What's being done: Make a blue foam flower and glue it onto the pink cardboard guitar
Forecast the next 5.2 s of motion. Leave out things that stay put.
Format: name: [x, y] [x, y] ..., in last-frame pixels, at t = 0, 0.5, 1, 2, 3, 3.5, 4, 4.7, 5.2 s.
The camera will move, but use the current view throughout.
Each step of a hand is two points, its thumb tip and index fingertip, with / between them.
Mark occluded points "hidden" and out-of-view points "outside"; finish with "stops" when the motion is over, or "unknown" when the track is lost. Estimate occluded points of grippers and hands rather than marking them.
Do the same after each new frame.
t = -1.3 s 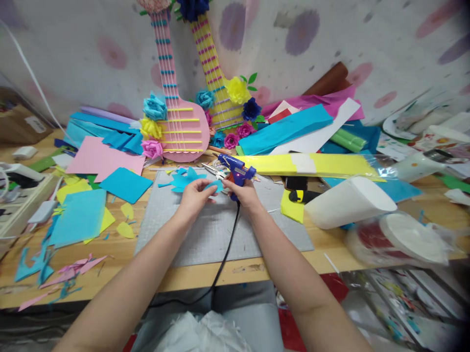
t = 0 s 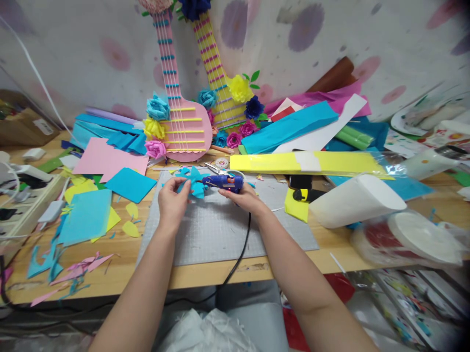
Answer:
blue hot glue gun: [225, 182] [225, 181] [226, 181] [231, 175] [231, 176] [232, 175] [233, 175] [240, 170] [241, 170]
left hand: [192, 181]/[188, 181] [193, 182]/[189, 181] [196, 183]/[192, 183] [195, 185]/[191, 191] [192, 201]/[200, 184] [190, 199]/[199, 181] [191, 197]/[201, 179] [183, 196]/[193, 182] [184, 187]/[186, 172]
right hand: [219, 191]/[219, 188] [219, 191]/[219, 188] [219, 189]/[218, 187] [224, 182]/[223, 180] [223, 182]/[223, 181] [224, 182]/[224, 181] [224, 181]/[224, 182] [231, 173]/[234, 185] [231, 173]/[235, 184]

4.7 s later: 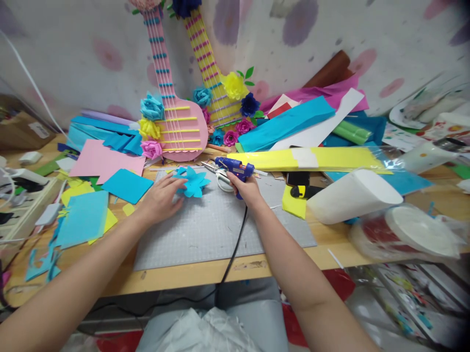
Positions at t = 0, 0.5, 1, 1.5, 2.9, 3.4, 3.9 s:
blue foam flower with pointed petals: [193, 182] [193, 184] [182, 184] hidden [202, 188] [194, 186] [173, 185]
left hand: [179, 196]/[189, 182] [180, 187]/[182, 172] [172, 185]/[173, 179] unknown
right hand: [227, 172]/[231, 184] [227, 172]/[232, 183] [231, 169]/[235, 180] [222, 178]/[225, 176] [219, 179]/[221, 176] [220, 179]/[220, 176] [230, 176]/[232, 174]

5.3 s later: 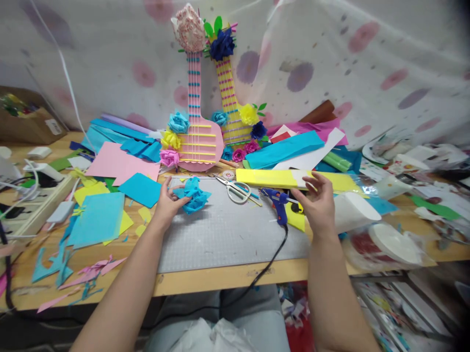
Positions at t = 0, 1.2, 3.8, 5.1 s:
blue foam flower with pointed petals: [193, 195] [196, 185] [191, 200] [190, 210]
pink cardboard guitar: [198, 136] [198, 136] [204, 174] [204, 180]
left hand: [192, 197]/[172, 176] [193, 193]/[193, 194] [177, 193]/[175, 201] [184, 208]/[181, 213]
right hand: [290, 190]/[309, 173] [199, 192]/[199, 174] [226, 180]/[230, 190] [224, 188]/[227, 196]

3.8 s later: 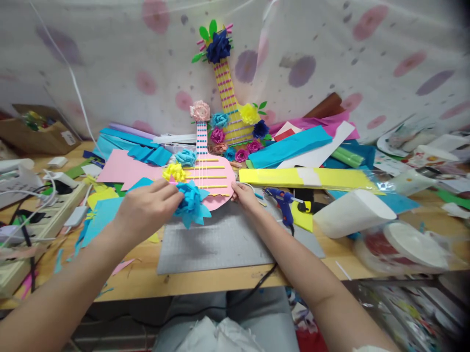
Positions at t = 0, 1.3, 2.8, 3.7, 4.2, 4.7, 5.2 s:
blue foam flower with pointed petals: [192, 202] [193, 212] [193, 212] [196, 213] [193, 207] [170, 180] [171, 184]
left hand: [177, 196]/[176, 204] [187, 210]/[184, 215] [189, 210]/[188, 179] [189, 211]/[192, 212] [181, 202]/[182, 205] [163, 187]/[159, 185] [164, 190]/[161, 187]
right hand: [228, 181]/[232, 191] [226, 189]/[229, 197] [196, 207]/[196, 196] [198, 204]/[196, 196] [202, 197]/[206, 192] [275, 217]/[286, 226] [273, 197]/[275, 199]

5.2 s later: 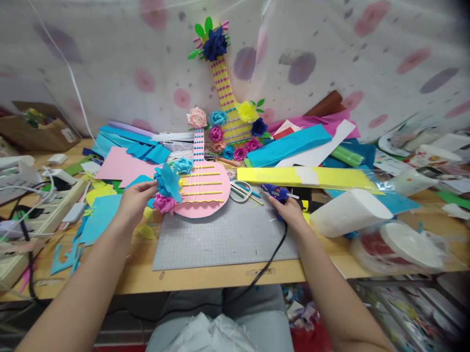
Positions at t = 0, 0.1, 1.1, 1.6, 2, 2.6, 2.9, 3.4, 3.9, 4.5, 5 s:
blue hot glue gun: [277, 194] [277, 184] [226, 190] [226, 190] [227, 189] [224, 193] [226, 191] [227, 190] [226, 191] [226, 191] [234, 188]
blue foam flower with pointed petals: [167, 182] [166, 180] [191, 184] [192, 186] [191, 185] [190, 184] [191, 186] [191, 187] [191, 186] [191, 187] [182, 181]
left hand: [160, 187]/[158, 185] [159, 185]/[156, 182] [188, 187]/[182, 187] [189, 191]/[183, 190] [189, 191]/[184, 190] [186, 189]/[181, 189] [189, 191]/[184, 190] [189, 192]/[183, 191] [190, 191]/[184, 190] [187, 193]/[182, 192] [175, 189]/[171, 188]
right hand: [270, 196]/[272, 198] [269, 189]/[268, 193] [220, 197]/[218, 197] [218, 196]/[215, 189] [220, 196]/[217, 190] [218, 202]/[215, 194] [218, 201]/[214, 193] [220, 199]/[216, 190] [219, 198]/[215, 189] [219, 200]/[215, 192] [226, 195]/[224, 189]

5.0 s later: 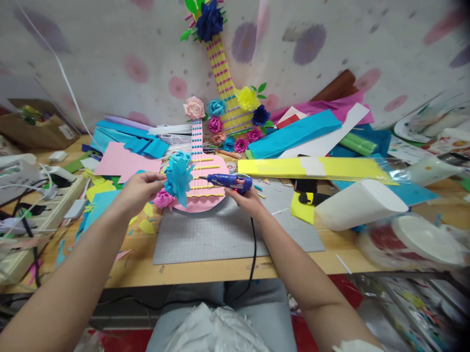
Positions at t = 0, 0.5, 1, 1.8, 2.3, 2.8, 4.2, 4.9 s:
blue hot glue gun: [233, 182] [258, 172] [256, 172] [255, 173] [255, 173] [255, 172] [282, 188] [278, 195]
blue foam flower with pointed petals: [178, 176] [179, 205] [182, 205] [181, 205] [186, 206] [186, 205] [182, 206] [182, 206]
left hand: [171, 184]/[167, 183] [168, 204]/[168, 206] [172, 204]/[172, 209] [168, 202]/[168, 204] [176, 204]/[176, 207] [177, 204]/[176, 210] [171, 201]/[166, 196] [174, 200]/[163, 183]
right hand: [224, 189]/[222, 183] [248, 174]/[245, 182] [247, 175]/[245, 182] [246, 176]/[244, 183] [246, 176]/[244, 184] [246, 176]/[244, 184] [273, 192]/[277, 191] [280, 186]/[312, 171]

